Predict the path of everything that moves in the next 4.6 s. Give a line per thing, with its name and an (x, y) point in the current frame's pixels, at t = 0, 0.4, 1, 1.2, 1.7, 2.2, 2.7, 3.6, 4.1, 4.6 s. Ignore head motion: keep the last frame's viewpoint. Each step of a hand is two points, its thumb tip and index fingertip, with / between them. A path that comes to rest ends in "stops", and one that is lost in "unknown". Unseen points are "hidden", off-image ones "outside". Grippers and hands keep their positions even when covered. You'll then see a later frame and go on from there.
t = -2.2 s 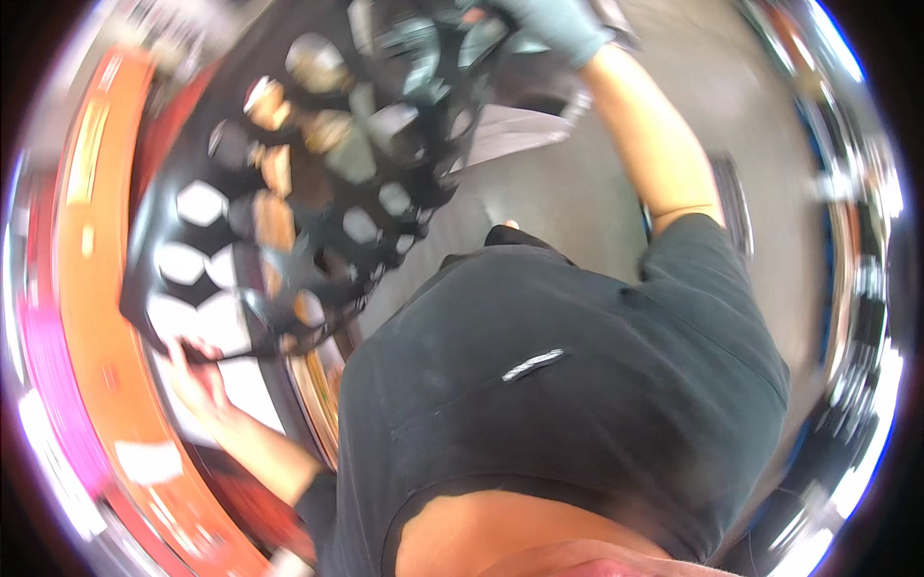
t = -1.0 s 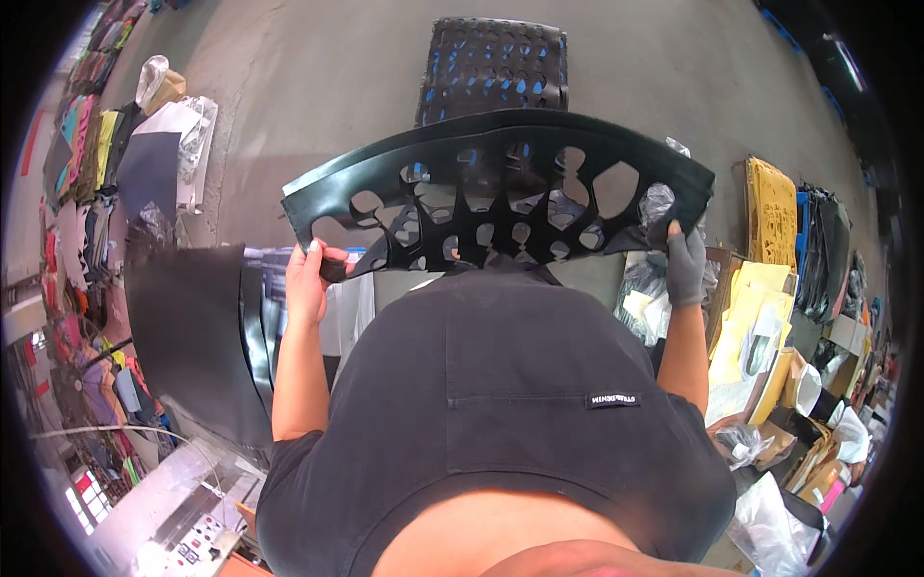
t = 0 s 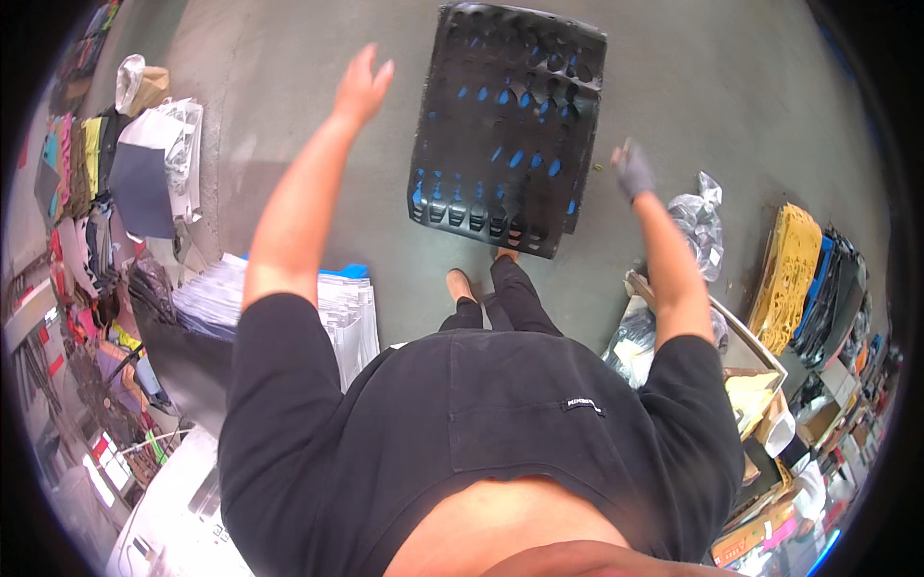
glossy solid black sheet: (185, 361) (185, 361) (233, 375) (240, 360) (235, 355) (189, 361) (255, 359) (253, 346) (185, 348) (232, 352)
left hand: (389, 73)/(369, 56) (389, 326)/(385, 323) (279, 428)/(266, 430) (282, 428)/(270, 435) (301, 457)/(308, 464) (206, 510)/(205, 501) (286, 473)/(289, 469) (296, 473)/(293, 475) (236, 504)/(232, 499) (283, 459)/(288, 459)
right hand: (616, 154)/(628, 149) (552, 305)/(563, 303) (360, 285)/(367, 286) (265, 298)/(271, 289) (233, 315)/(238, 296) (96, 364)/(99, 364) (227, 322)/(234, 316) (235, 317)/(241, 311) (166, 345)/(166, 332) (233, 335)/(240, 329)

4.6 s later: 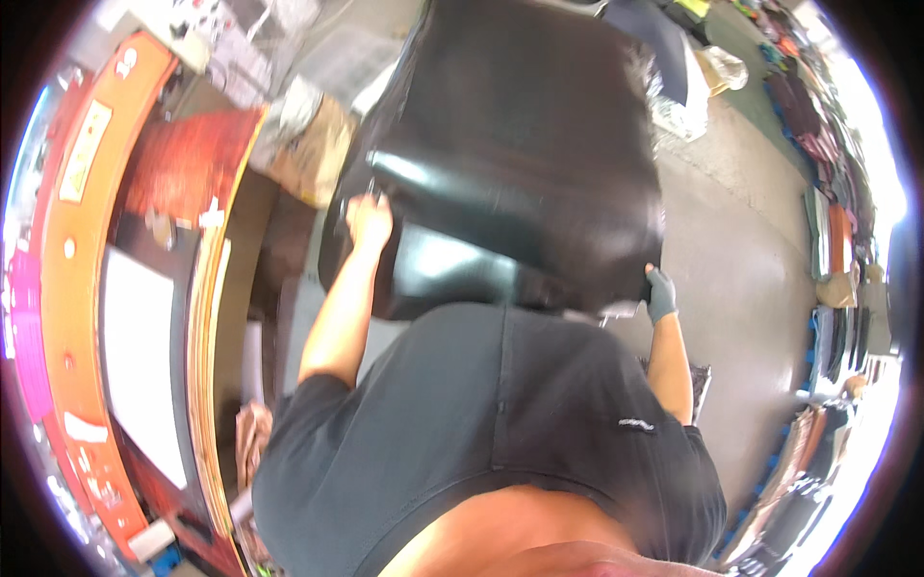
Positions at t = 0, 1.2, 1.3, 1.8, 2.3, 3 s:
glossy solid black sheet: (520, 144) (518, 105) (531, 89) (505, 145) (527, 251) (481, 278)
left hand: (384, 199)/(374, 201) (417, 94)/(421, 109) (440, 70)/(443, 86) (414, 230)/(417, 258) (361, 353)/(374, 373) (406, 422)/(409, 436)
right hand: (650, 265)/(643, 268) (566, 224)/(592, 180) (532, 200)/(560, 144) (547, 283)/(543, 250) (514, 395)/(505, 343) (420, 434)/(394, 406)

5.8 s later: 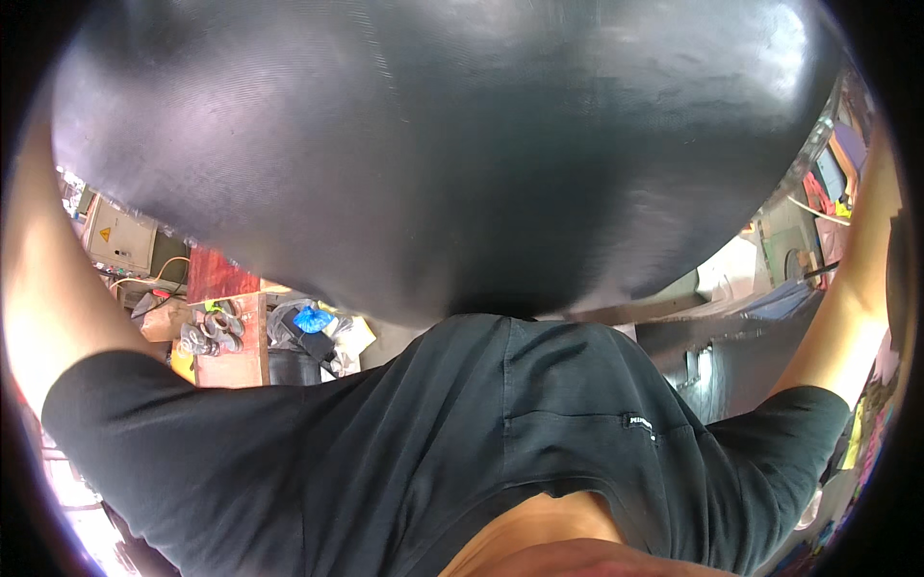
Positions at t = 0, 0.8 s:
glossy solid black sheet: (448, 144) (482, 150)
left hand: outside (371, 175)/(344, 160)
right hand: outside (619, 129)/(622, 114)

